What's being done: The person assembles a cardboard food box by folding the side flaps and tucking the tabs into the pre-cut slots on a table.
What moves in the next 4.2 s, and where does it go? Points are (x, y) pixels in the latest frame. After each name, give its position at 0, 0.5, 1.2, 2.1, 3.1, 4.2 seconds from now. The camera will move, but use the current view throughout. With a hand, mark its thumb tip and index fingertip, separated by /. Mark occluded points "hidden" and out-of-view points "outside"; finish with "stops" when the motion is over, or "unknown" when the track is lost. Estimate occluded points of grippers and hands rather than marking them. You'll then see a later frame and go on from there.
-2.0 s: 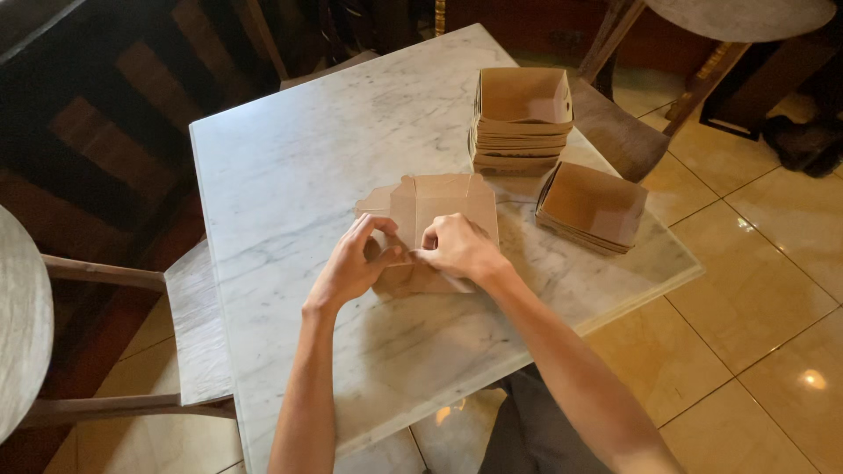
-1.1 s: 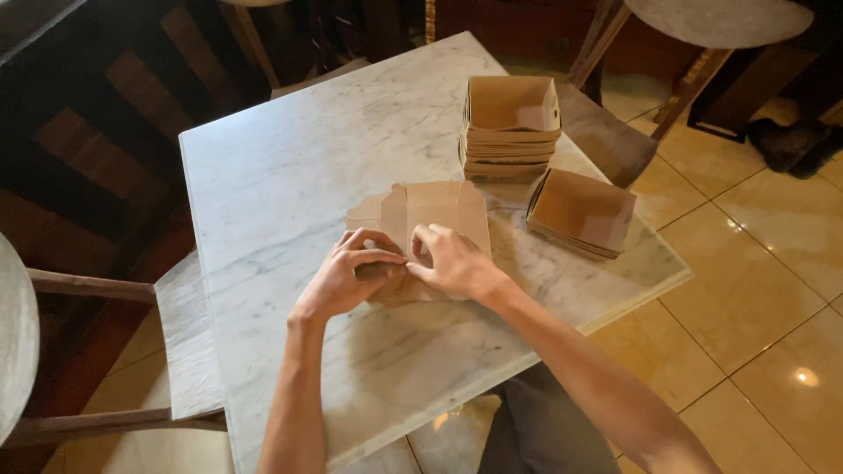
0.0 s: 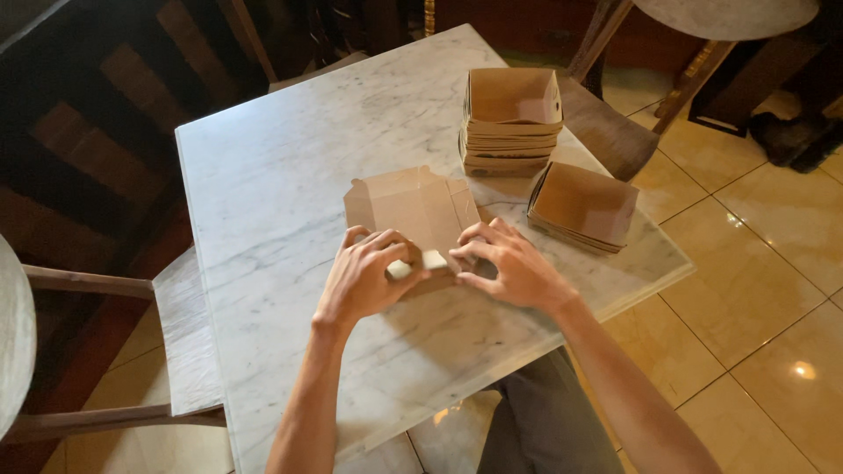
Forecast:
brown cardboard food box blank: (412, 224) (412, 225) (412, 221) (411, 220) (439, 222) (455, 231)
left hand: (425, 276)/(406, 266) (420, 276)/(414, 261) (421, 282)/(436, 258) (440, 295)/(444, 246) (405, 264)/(405, 259) (419, 293)/(419, 266)
right hand: (458, 282)/(456, 259) (456, 257)/(461, 260) (459, 233)/(460, 239) (454, 245)/(460, 220) (464, 270)/(455, 259) (454, 273)/(451, 266)

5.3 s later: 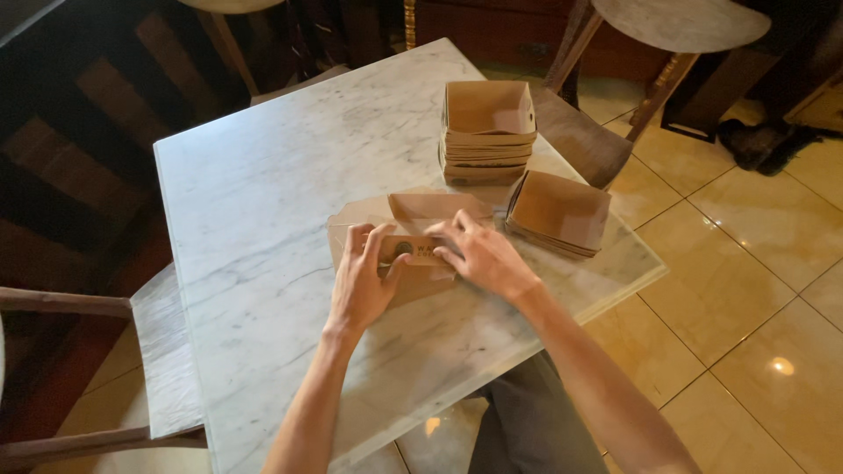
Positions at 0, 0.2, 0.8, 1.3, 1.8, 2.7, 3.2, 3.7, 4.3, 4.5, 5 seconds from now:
brown cardboard food box blank: (437, 230) (435, 231) (433, 233) (432, 231) (431, 230) (425, 234) (422, 240) (424, 230) (416, 225) stops
left hand: (406, 256)/(392, 226) (408, 265)/(399, 251) (401, 266)/(398, 249) (401, 266)/(399, 244) (402, 266)/(395, 242) (394, 275)/(397, 242) (419, 309)/(420, 262) (400, 310)/(407, 274) (396, 279)/(373, 282) (399, 267)/(394, 236) (410, 259)/(405, 241)
right hand: (438, 249)/(431, 238) (436, 255)/(435, 251) (437, 260)/(436, 254) (423, 274)/(419, 250) (460, 269)/(445, 238) (459, 279)/(452, 269) (445, 298)/(431, 277) (430, 286)/(431, 278) (432, 262)/(430, 262) (427, 246)/(425, 246) (424, 257)/(424, 232)

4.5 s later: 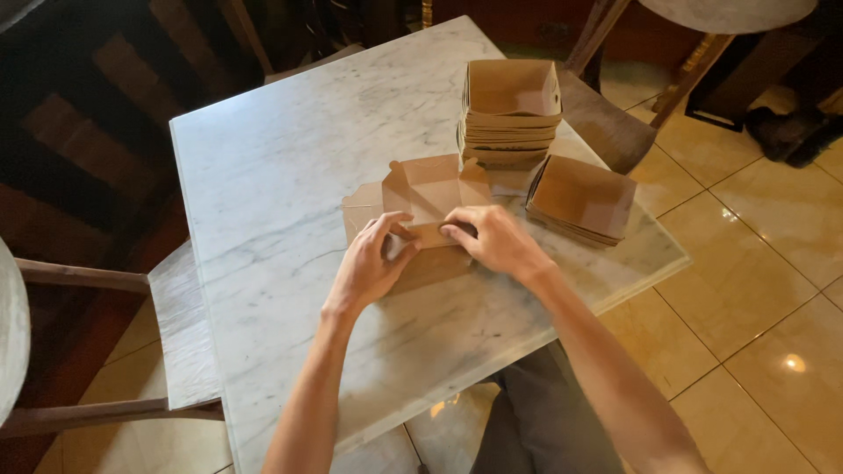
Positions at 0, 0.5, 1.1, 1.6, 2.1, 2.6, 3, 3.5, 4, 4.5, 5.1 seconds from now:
brown cardboard food box blank: (436, 204) (437, 205) (437, 205) (435, 211) (437, 211) (437, 210) (436, 211) (435, 209) (403, 214) (413, 210) (406, 211)
left hand: (417, 250)/(412, 219) (428, 243)/(423, 225) (424, 246)/(427, 233) (413, 289)/(403, 264) (398, 243)/(396, 239) (388, 251)/(382, 217) (392, 260)/(389, 227) (402, 263)/(413, 243) (410, 261)/(402, 248) (413, 264)/(429, 244) (438, 276)/(452, 249)
right hand: (446, 230)/(443, 230) (442, 241)/(442, 215) (464, 245)/(452, 217) (463, 263)/(444, 253) (424, 261)/(436, 257) (405, 253)/(423, 252) (401, 253)/(420, 250) (419, 248)/(426, 245) (477, 259)/(456, 242) (467, 258)/(463, 256) (465, 222)/(461, 209)

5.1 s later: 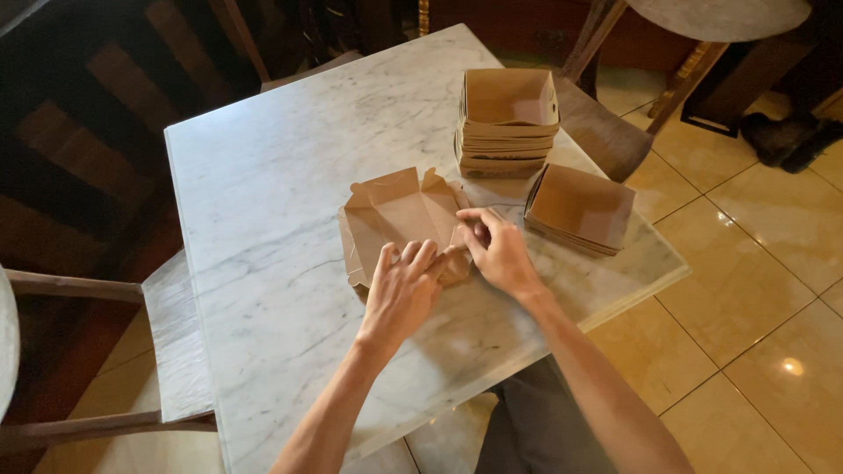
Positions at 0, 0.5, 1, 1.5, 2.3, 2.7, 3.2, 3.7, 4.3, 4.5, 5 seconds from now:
brown cardboard food box blank: (403, 221) (407, 219) (415, 219) (440, 222) (421, 215) (416, 212) (410, 209) (412, 208) (417, 212) (416, 212) (427, 210)
left hand: (435, 286)/(449, 259) (435, 286)/(450, 257) (426, 278)/(424, 269) (438, 287)/(427, 280) (421, 245)/(421, 243) (422, 247)/(428, 247) (418, 249)/(423, 246) (418, 249)/(423, 251) (425, 264)/(427, 249) (432, 263)/(429, 255) (430, 267)/(417, 262)
right hand: (463, 231)/(458, 219) (466, 241)/(464, 218) (467, 269)/(461, 263) (449, 287)/(445, 262) (458, 263)/(449, 260) (449, 253)/(444, 255) (438, 251)/(436, 248) (444, 249)/(433, 240) (437, 251)/(436, 247) (441, 256)/(441, 234) (441, 256)/(438, 250)

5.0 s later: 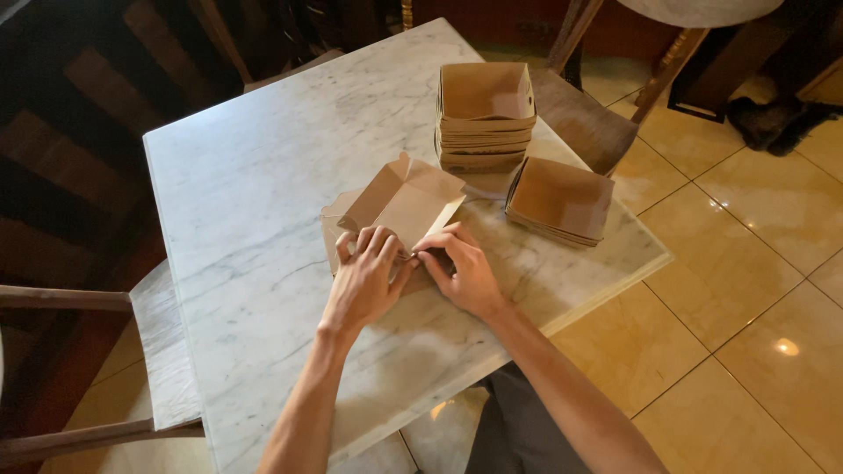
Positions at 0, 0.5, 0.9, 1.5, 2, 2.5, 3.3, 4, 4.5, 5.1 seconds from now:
brown cardboard food box blank: (406, 208) (408, 211) (406, 208) (413, 212) (406, 211) (402, 211) (398, 208) (387, 212) (388, 215) (397, 212)
left hand: (411, 264)/(399, 260) (403, 265)/(404, 252) (409, 268)/(388, 219) (398, 271)/(397, 246) (404, 257)/(404, 254) (408, 262)/(407, 258) (399, 264)/(408, 260) (376, 257)/(391, 244) (407, 261)/(408, 253) (394, 259)/(390, 249)
right hand: (421, 253)/(417, 247) (431, 250)/(420, 241) (434, 256)/(420, 242) (430, 240)/(422, 236) (420, 264)/(433, 245) (417, 266)/(428, 262) (425, 261)/(428, 263) (470, 239)/(462, 234) (444, 266)/(427, 247) (422, 245)/(418, 246)

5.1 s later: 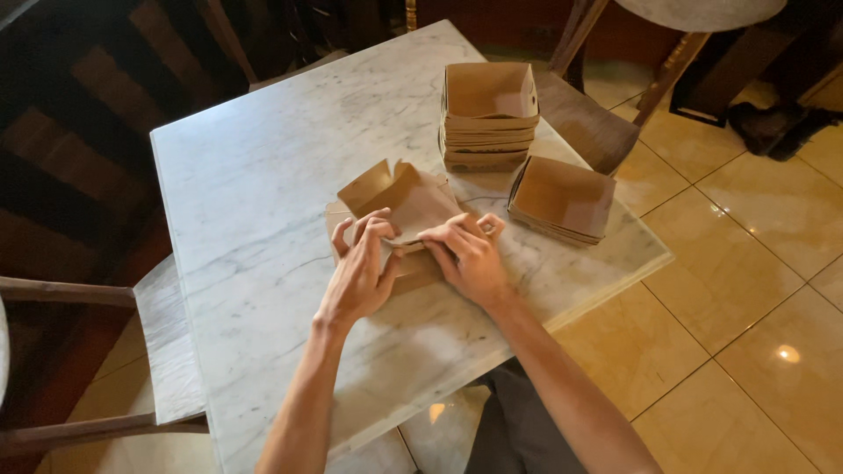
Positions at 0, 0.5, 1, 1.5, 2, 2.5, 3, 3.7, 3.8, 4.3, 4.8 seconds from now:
left hand: (399, 254)/(395, 244) (401, 269)/(395, 238) (398, 251)/(390, 219) (396, 250)/(392, 224) (405, 255)/(365, 239) (414, 260)/(386, 232) (414, 242)/(413, 237) (407, 233)/(405, 233) (406, 233)/(408, 232) (413, 238)/(413, 238) (420, 265)/(402, 255)
right hand: (427, 240)/(422, 241) (408, 232)/(406, 229) (404, 231)/(404, 237) (409, 232)/(403, 238) (417, 237)/(410, 244) (423, 238)/(413, 210) (456, 239)/(449, 232) (424, 242)/(424, 237) (424, 241)/(425, 235) (429, 240)/(445, 240) (463, 242)/(452, 236)

